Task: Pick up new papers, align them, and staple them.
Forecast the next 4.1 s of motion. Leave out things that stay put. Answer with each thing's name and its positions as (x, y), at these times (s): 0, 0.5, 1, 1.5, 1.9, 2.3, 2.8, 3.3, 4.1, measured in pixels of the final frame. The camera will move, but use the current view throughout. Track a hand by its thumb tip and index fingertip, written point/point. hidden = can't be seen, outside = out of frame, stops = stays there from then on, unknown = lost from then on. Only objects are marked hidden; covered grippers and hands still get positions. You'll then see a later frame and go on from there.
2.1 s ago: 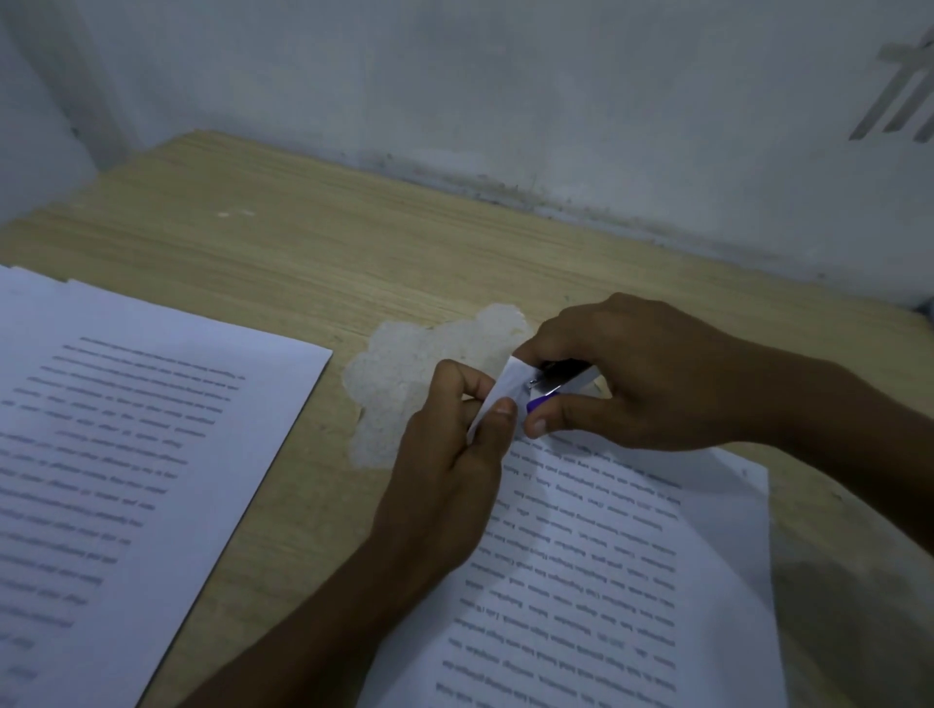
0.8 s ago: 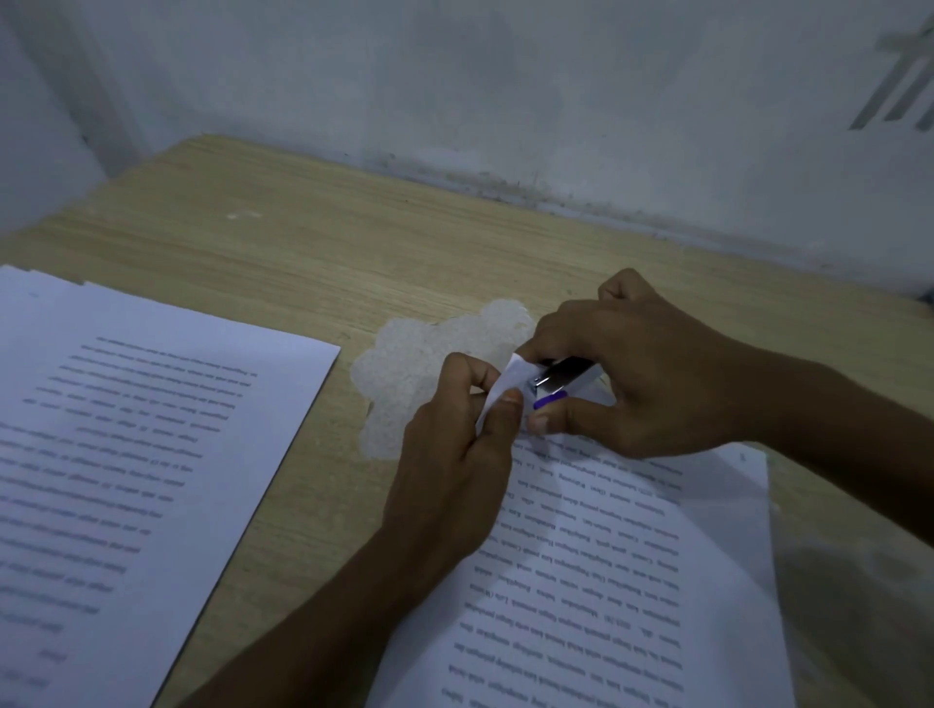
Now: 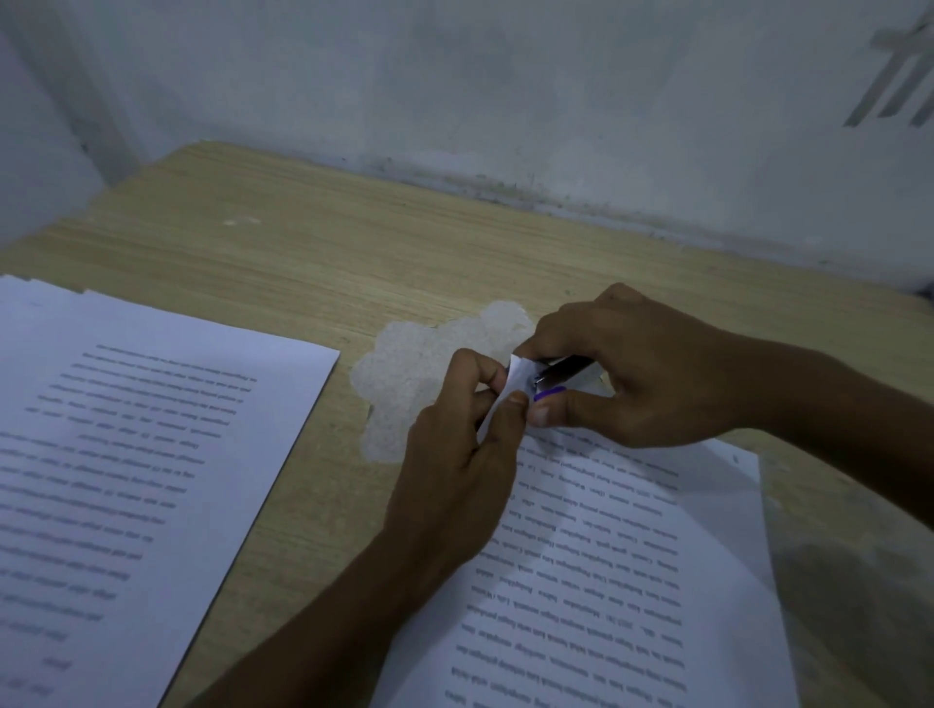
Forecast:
purple and metal stapler: (563, 375) (569, 379) (572, 388) (600, 376) (632, 355) (743, 411) (774, 434) stops
set of printed papers: (590, 584) (589, 590) (588, 594) (589, 606) (592, 612) (598, 610) (604, 612) (646, 619) (656, 606)
left hand: (526, 386)/(514, 404) (528, 381)/(519, 410) (520, 386)/(511, 416) (527, 387)/(517, 403) (520, 390)/(543, 384) (519, 389)/(527, 367) (511, 387)/(520, 374) (540, 393)/(540, 392) (536, 449)/(548, 440)
right hand: (512, 403)/(487, 397) (516, 399)/(504, 401) (526, 427)/(503, 396) (553, 389)/(519, 385) (607, 377)/(557, 348) (709, 433)/(680, 381) (755, 393)/(723, 346) (640, 420)/(625, 374) (658, 455)/(637, 436)

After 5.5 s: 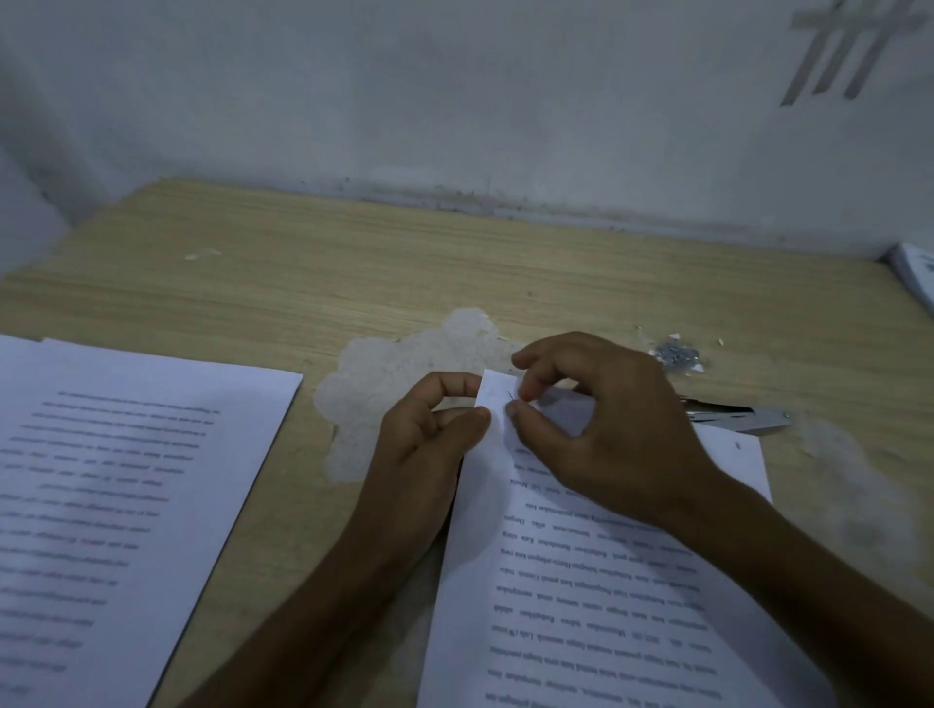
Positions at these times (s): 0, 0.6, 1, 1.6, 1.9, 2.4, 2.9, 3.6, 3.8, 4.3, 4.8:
purple and metal stapler: (727, 416) (727, 416) (727, 416) (727, 416) (727, 416) (728, 425) (736, 402) (564, 354) (532, 360) (493, 378) (485, 376)
set of printed papers: (610, 599) (626, 616) (612, 609) (619, 608) (620, 612) (619, 618) (589, 625) (580, 609) (580, 601) (575, 596) (583, 606)
left hand: (483, 409)/(505, 390) (523, 413)/(525, 399) (493, 412)/(505, 393) (497, 417)/(511, 401) (496, 420)/(511, 405) (492, 415)/(505, 395) (488, 413)/(498, 392) (480, 390)/(481, 387) (477, 392)/(475, 389) (468, 389)/(463, 390) (478, 397)/(465, 400)
right hand: (511, 408)/(518, 397) (524, 406)/(528, 418) (618, 345)/(625, 353) (682, 347)/(696, 346) (707, 344)/(695, 333) (705, 428)/(678, 394) (709, 419)/(680, 376) (528, 394)/(508, 339) (504, 406)/(480, 345) (451, 424)/(467, 386) (446, 404)/(478, 385)

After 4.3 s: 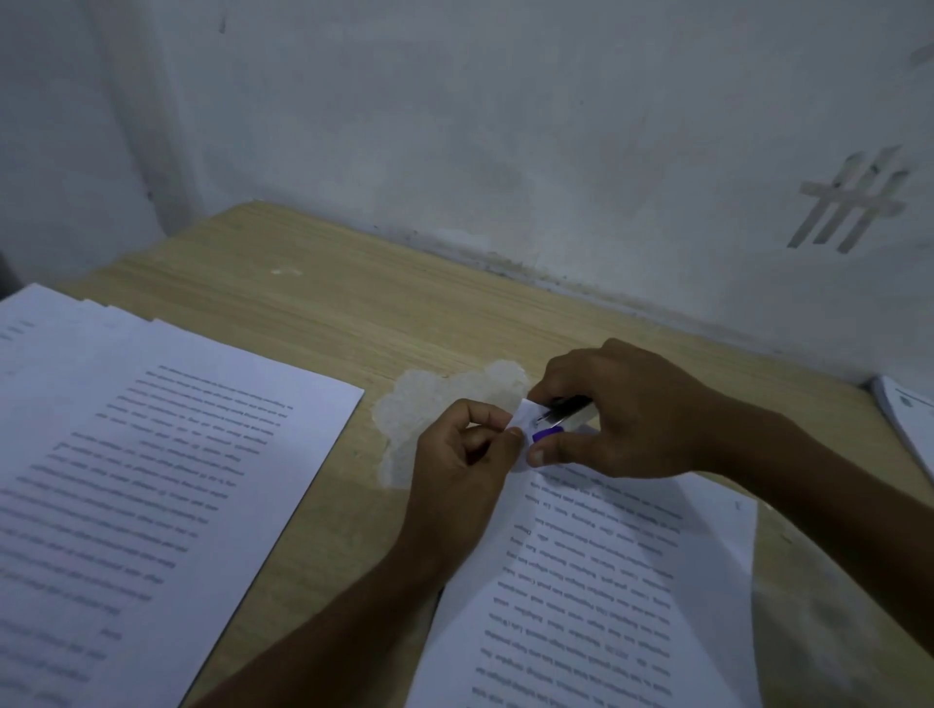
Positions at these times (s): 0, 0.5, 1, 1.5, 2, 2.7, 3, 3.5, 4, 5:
purple and metal stapler: (562, 418) (554, 414) (586, 403) (735, 465) (730, 490) (768, 518) stops
set of printed papers: (587, 616) (593, 624) (591, 627) (593, 648) (590, 655) (618, 662) (616, 668) (614, 666) (612, 589) (728, 525)
left hand: (515, 427)/(514, 426) (523, 435)/(516, 435) (513, 434)/(509, 438) (516, 441)/(530, 427) (511, 442)/(527, 436) (542, 475)/(543, 486) (537, 484)/(536, 492) (531, 478)/(543, 473) (538, 445)/(551, 426) (632, 411)/(641, 379)
right hand: (513, 450)/(515, 425) (511, 433)/(523, 425) (545, 433)/(537, 397) (696, 491)/(709, 464) (715, 489)/(703, 441) (608, 476)/(594, 463) (604, 487)/(595, 473) (605, 481)/(594, 463) (721, 388)/(783, 321) (843, 509)/(842, 495)

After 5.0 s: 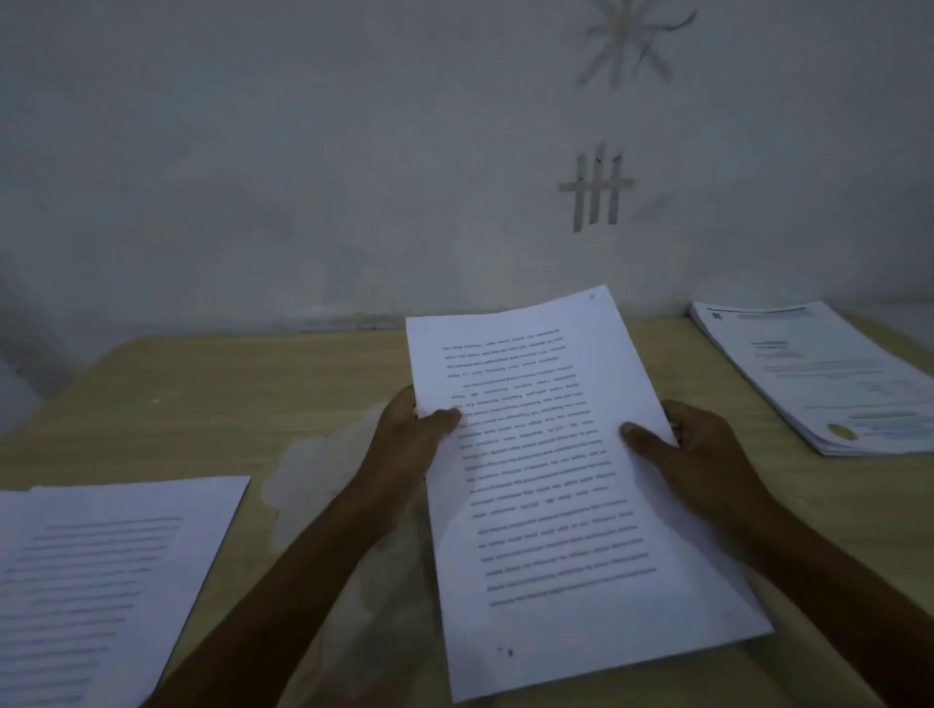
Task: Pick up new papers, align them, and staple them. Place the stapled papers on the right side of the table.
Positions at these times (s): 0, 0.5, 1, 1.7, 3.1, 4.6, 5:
set of printed papers: (552, 470) (779, 390) (841, 393) (821, 384) hidden hidden hidden
set of printed papers: (66, 606) (66, 606) (66, 606) (66, 606) (66, 606) (170, 672) (143, 664)
left hand: (454, 410)/(457, 382) (667, 354)/(669, 345) (739, 365)/(739, 354) (744, 350)/(715, 339) (4, 498)/(30, 468) (31, 539)/(2, 510) (56, 504)/(66, 484)
right hand: (624, 424)/(621, 413) (816, 345)/(835, 321) (871, 369)/(891, 350) (866, 359)/(887, 352) (179, 478)/(212, 444) (253, 505)/(262, 467) (254, 472)/(239, 456)

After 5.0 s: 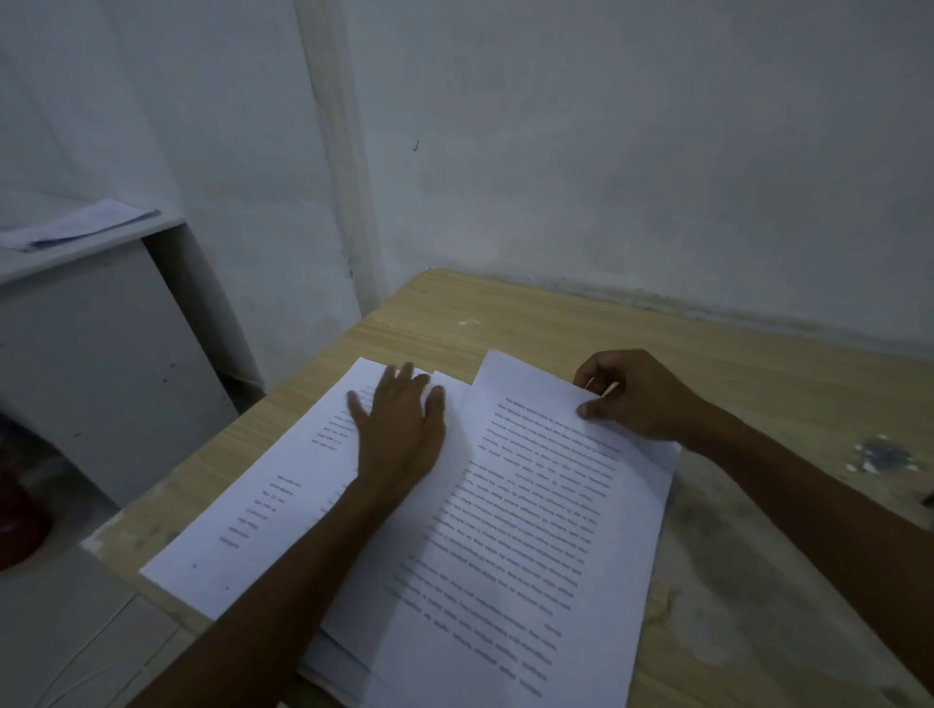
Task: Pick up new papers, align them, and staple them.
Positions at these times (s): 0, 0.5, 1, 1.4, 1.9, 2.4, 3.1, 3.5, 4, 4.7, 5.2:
purple and metal stapler: hidden outside outside outside outside outside outside (917, 433) (836, 409) (822, 435) (822, 437)
set of printed papers: (514, 537) (692, 475) outside outside outside (873, 611) (848, 626) (879, 609) (874, 581) (874, 589) (874, 593)
left hand: (437, 383)/(430, 370) (627, 377)/(634, 374) (907, 260)/(892, 254) outside/(925, 387) outside (762, 462)/(777, 463) (775, 459)/(741, 447) (780, 452)/(806, 477) (789, 443)/(779, 473) (784, 452)/(798, 477) (785, 454)/(806, 485)
right hand: (578, 412)/(578, 394) (765, 313)/(785, 283) outside outside outside outside outside (896, 449)/(856, 418) (820, 442)/(774, 405) (792, 469)/(762, 452) (793, 465)/(762, 459)

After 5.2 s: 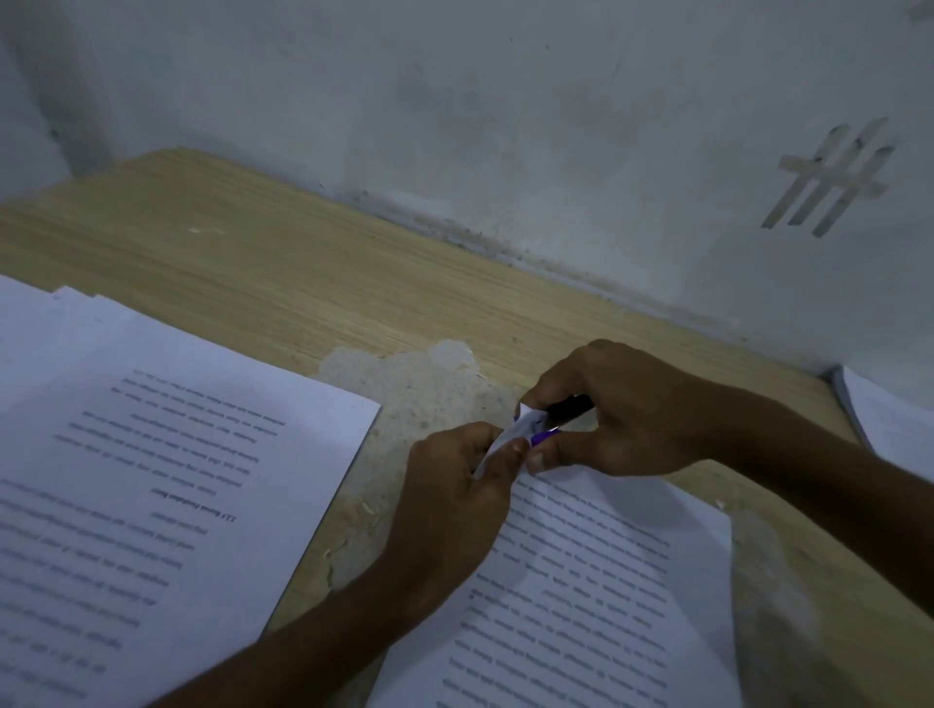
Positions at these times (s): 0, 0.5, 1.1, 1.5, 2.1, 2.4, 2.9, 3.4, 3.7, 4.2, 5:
purple and metal stapler: (558, 419) (555, 417) (558, 418) (559, 425) (565, 437) (576, 428) (677, 427) (726, 505) hidden hidden hidden
set of printed papers: (569, 601) (572, 609) (567, 610) (566, 615) (570, 624) (568, 629) (573, 651) (579, 664) (590, 678) (592, 677) (591, 649)
left hand: (523, 436)/(527, 478) (523, 427)/(510, 493) (525, 429)/(516, 489) (526, 427)/(519, 487) (510, 428)/(506, 469) (513, 430)/(522, 465) (514, 435)/(528, 433) (499, 436)/(519, 435) (516, 447)/(522, 447) (519, 474)/(524, 468) (501, 418)/(518, 424)
right hand: (512, 457)/(494, 443) (509, 453)/(487, 442) (511, 447)/(488, 440) (516, 475)/(487, 448) (535, 488)/(498, 443) (555, 445)/(523, 441) (658, 453)/(642, 411) (735, 469)/(699, 421) (579, 473)/(564, 445) (591, 479)/(581, 479) (563, 438)/(559, 420)

